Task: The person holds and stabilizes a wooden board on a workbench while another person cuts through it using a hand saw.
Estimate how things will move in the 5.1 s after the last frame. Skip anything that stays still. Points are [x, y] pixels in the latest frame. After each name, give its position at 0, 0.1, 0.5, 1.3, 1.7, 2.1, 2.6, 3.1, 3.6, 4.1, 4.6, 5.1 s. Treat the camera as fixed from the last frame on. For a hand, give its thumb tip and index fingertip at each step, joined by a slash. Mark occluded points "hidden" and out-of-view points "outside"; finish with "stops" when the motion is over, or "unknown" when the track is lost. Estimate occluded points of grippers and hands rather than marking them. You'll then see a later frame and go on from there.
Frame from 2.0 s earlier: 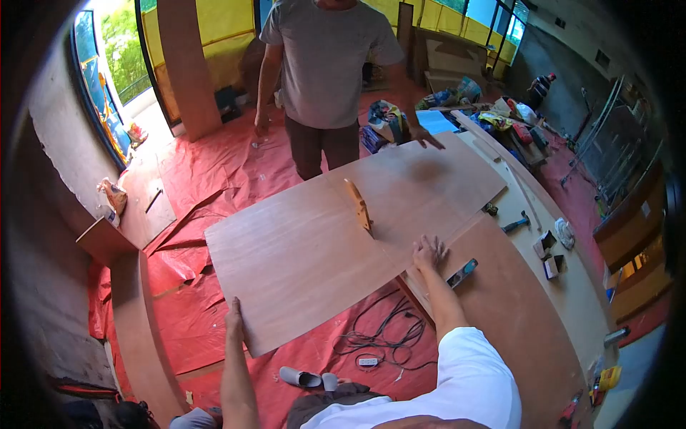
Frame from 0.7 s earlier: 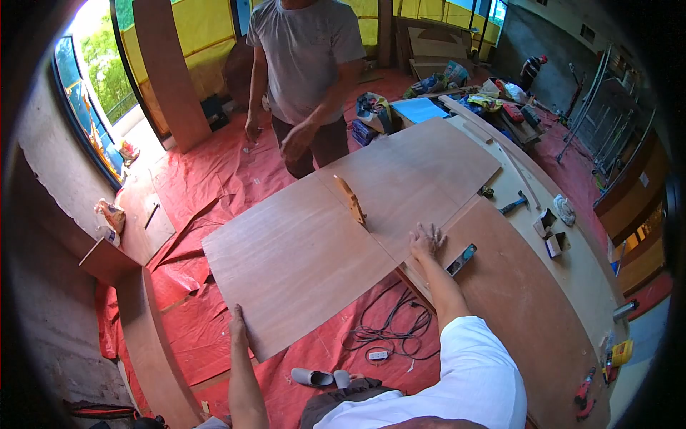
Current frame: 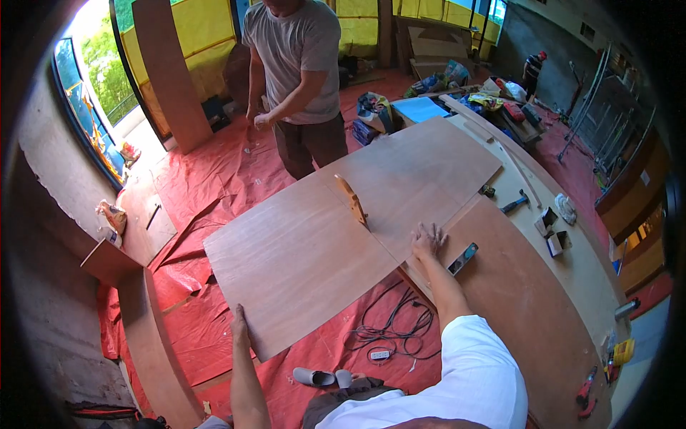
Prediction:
large plywood board: [349, 228] [350, 229] [350, 228] [352, 229] [350, 241] [348, 244] [346, 237] [330, 236] [343, 221] [350, 221] stops
left hand: [238, 304]/[245, 309] [238, 304]/[245, 309] [238, 304]/[246, 307] [238, 304]/[246, 307] [237, 305]/[245, 308] [238, 305]/[246, 309] [239, 303]/[247, 307] [237, 303]/[246, 309] [220, 319]/[210, 325] unknown

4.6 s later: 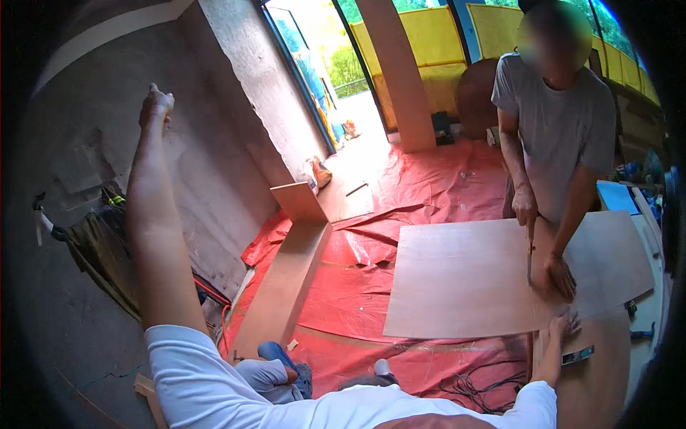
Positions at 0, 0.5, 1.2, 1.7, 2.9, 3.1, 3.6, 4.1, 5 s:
left hand: [167, 96]/[151, 87] [159, 96]/[144, 85] [201, 89]/[185, 77] [205, 88]/[187, 78] [220, 83]/[206, 70] [207, 85]/[197, 70] [344, 198]/[350, 178] [267, 153]/[262, 134] [228, 132]/[220, 124]

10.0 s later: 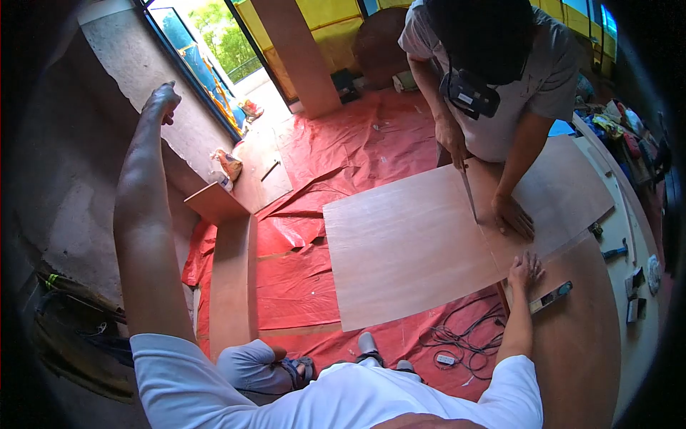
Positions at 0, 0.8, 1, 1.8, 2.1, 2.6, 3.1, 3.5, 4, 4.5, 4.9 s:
large plywood board: [469, 228] [469, 229] [470, 228] [465, 235] [469, 233] [472, 229] [483, 225] [480, 229] [466, 236] stops
left hand: [172, 98]/[170, 81] [181, 96]/[179, 75] [179, 96]/[178, 76] [187, 104]/[178, 87] [197, 147]/[187, 124] [214, 168]/[207, 146] outside [570, 296]/[583, 282] [338, 284]/[322, 266] [349, 299]/[357, 301] [350, 299]/[356, 302]

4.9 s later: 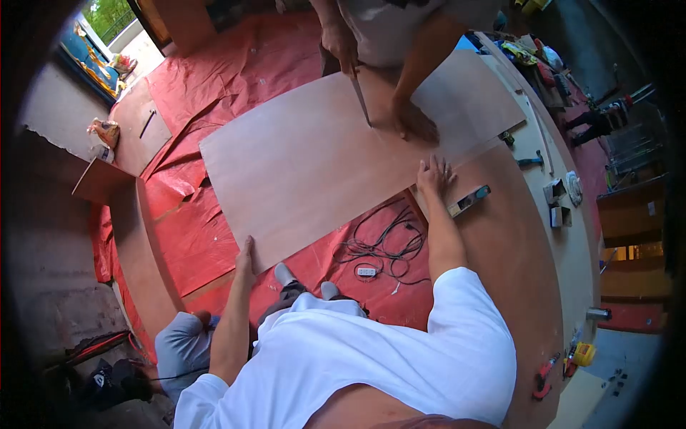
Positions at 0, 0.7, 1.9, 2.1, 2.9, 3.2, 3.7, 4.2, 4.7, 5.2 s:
large plywood board: [364, 148] [366, 147] [366, 145] [367, 145] [366, 145] [367, 141] [384, 137] [376, 131] stops

